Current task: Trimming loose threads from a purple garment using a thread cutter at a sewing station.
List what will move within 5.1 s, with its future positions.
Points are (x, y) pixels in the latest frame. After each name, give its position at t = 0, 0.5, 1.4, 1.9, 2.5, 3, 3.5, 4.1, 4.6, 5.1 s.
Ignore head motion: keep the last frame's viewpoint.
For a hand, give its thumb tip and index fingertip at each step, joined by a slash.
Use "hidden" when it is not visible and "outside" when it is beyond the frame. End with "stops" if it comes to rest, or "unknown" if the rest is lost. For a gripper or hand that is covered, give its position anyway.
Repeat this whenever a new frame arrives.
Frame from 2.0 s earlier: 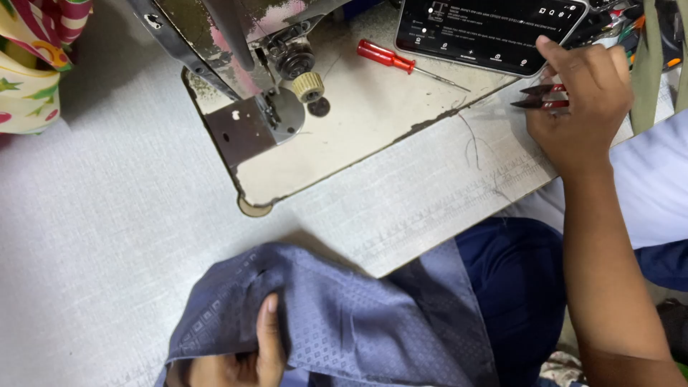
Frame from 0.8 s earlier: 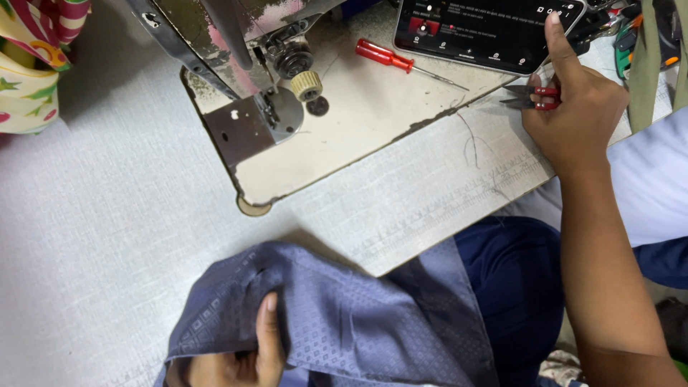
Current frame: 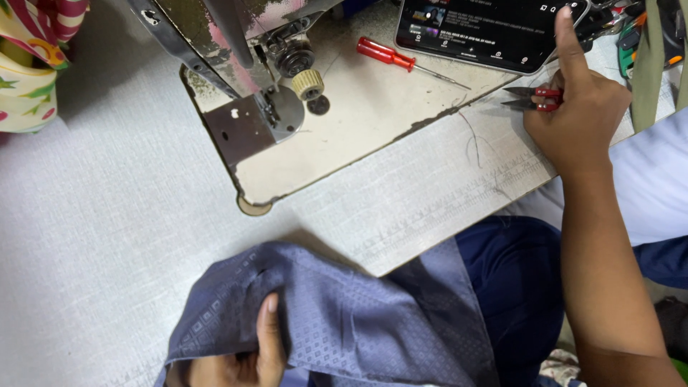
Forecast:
purple patterned fabric with eyelets: (328, 317) (327, 317) (326, 318) (327, 317) (326, 317) (327, 317) (325, 317) (326, 318) (345, 336) (361, 350)
red-handled thread snips: (536, 99) (533, 102) (535, 99) (536, 100) (542, 102) (535, 101) (535, 101) (545, 99) (539, 102) (551, 105)
right hand: (548, 107)/(565, 15) (544, 106)/(549, 23) (549, 109)/(572, 10) (547, 109)/(571, 11) (552, 107)/(558, 21) (546, 107)/(562, 16) (547, 107)/(567, 13) (560, 104)/(582, 8) (554, 105)/(565, 20) (563, 91)/(566, 34)

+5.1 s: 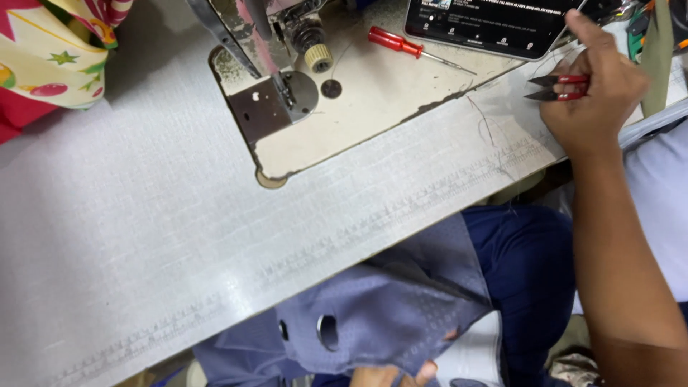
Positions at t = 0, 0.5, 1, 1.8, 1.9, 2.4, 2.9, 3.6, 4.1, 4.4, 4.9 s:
purple patterned fabric with eyelets: (371, 314) (351, 322) (351, 334) (362, 340) (361, 340) (356, 339) (354, 337) (352, 329) (349, 329) (347, 334) (338, 346)
red-handled thread snips: (559, 87) (533, 292) (473, 319) (464, 324) (461, 325) (460, 322) (460, 321) (465, 329) (464, 328) (465, 343) (454, 354)
left hand: (430, 363)/(438, 333) (407, 335)/(372, 366) (432, 348)/(405, 379) (432, 343)/(408, 378) (434, 342)/(402, 377) (422, 339)/(389, 378) (407, 338)/(389, 377) (401, 340)/(406, 354) (401, 340)/(403, 360) (400, 351)/(406, 368) (392, 369)/(392, 349)
right hand: (571, 73)/(573, 17) (515, 344)/(530, 249) (457, 330)/(516, 321) (449, 335)/(494, 319) (444, 334)/(495, 320) (433, 339)/(481, 321) (428, 338)/(476, 327) (428, 345)/(467, 326) (434, 347)/(464, 331) (436, 357)/(465, 347) (423, 370)/(451, 354)

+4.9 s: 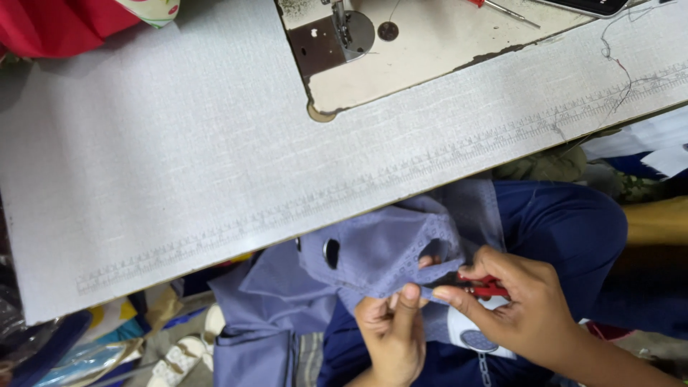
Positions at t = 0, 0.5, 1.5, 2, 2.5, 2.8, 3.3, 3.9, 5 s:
purple patterned fabric with eyelets: (363, 267) (359, 268) (369, 268) (378, 269) (380, 269) (381, 269) (369, 270) (367, 268) (364, 268)
red-handled thread snips: (475, 286) (474, 285) (490, 309) (490, 304) (488, 302) (489, 305) (512, 282) (499, 269) (490, 284)
left hand: (413, 291)/(414, 276) (403, 279)/(412, 256) (440, 293)/(435, 279) (445, 286)/(437, 276) (452, 283)/(451, 277) (454, 284)/(450, 272) (421, 278)/(446, 280) (437, 280)/(445, 274) (441, 283)/(447, 295)
right hand: (442, 297)/(472, 287) (445, 291)/(480, 290) (461, 306)/(482, 304) (465, 304)/(484, 304) (460, 298)/(479, 295) (464, 291)/(476, 302) (506, 285)/(508, 291) (458, 287)/(504, 285) (470, 315)/(500, 294)

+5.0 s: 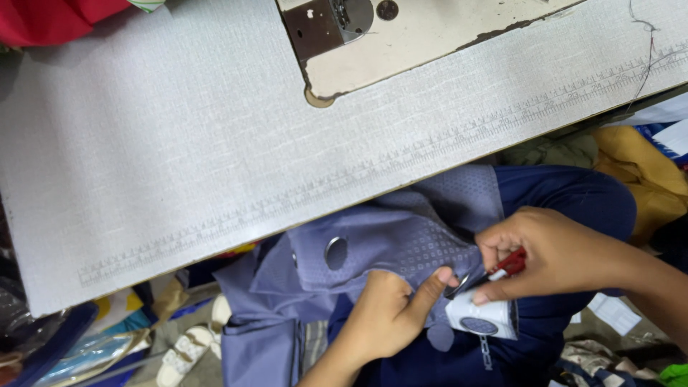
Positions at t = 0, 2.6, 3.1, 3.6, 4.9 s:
purple patterned fabric with eyelets: (365, 256) (334, 295) (454, 218) (455, 240) (413, 237)
red-handled thread snips: (495, 271) (518, 208) hidden hidden (453, 254)
right hand: (474, 302)/(505, 281) (478, 208)/(486, 179) unknown

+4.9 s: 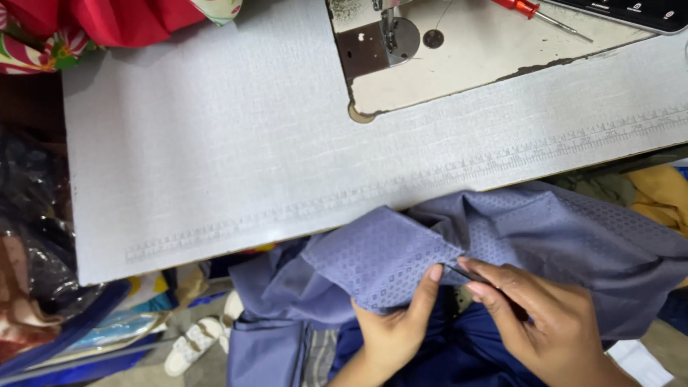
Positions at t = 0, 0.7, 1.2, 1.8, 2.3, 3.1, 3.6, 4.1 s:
purple patterned fabric with eyelets: (441, 258) (483, 246) (476, 246) (472, 249) (462, 252) stops
red-handled thread snips: (479, 279) (458, 271) (474, 282) (502, 285) (507, 284) (523, 283) (511, 289) (505, 286)
left hand: (434, 271)/(427, 263) (423, 270)/(396, 256) (427, 275)/(376, 254) (458, 282)/(451, 264) (462, 281)/(461, 277) (477, 283)/(478, 270) (483, 288)/(486, 266) (467, 294)/(484, 264)
right hand: (475, 287)/(468, 262) (469, 282)/(462, 255) (460, 283)/(462, 275) (470, 274)/(475, 298) (475, 272)/(484, 300) (486, 279)/(487, 280) (477, 290)/(493, 277) (485, 293)/(536, 296)

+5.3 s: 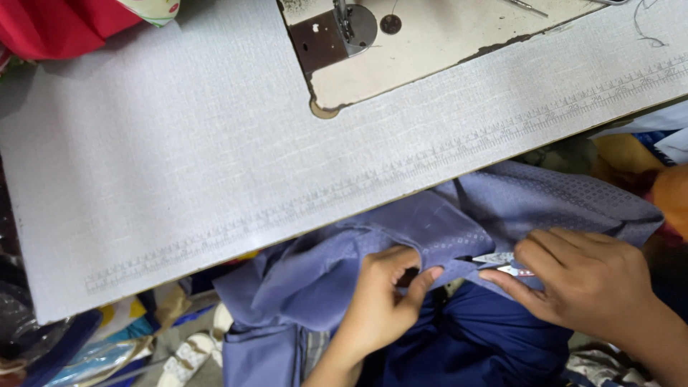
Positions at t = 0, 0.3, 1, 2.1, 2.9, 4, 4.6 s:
red-handled thread snips: (501, 264) (496, 282) (503, 279) (498, 290) (493, 297) (500, 283) (429, 339)
left hand: (438, 267)/(408, 287) (442, 270)/(423, 292) (425, 272)/(428, 265) (434, 286)/(432, 277) (438, 289)/(423, 258) (439, 271)/(437, 250) (361, 376)/(377, 297)
right hand: (477, 272)/(541, 275) (465, 291)/(504, 276) (468, 284)/(514, 281) (461, 288)/(498, 294) (452, 293)/(487, 295) (487, 293)/(501, 279) (402, 320)/(419, 287)

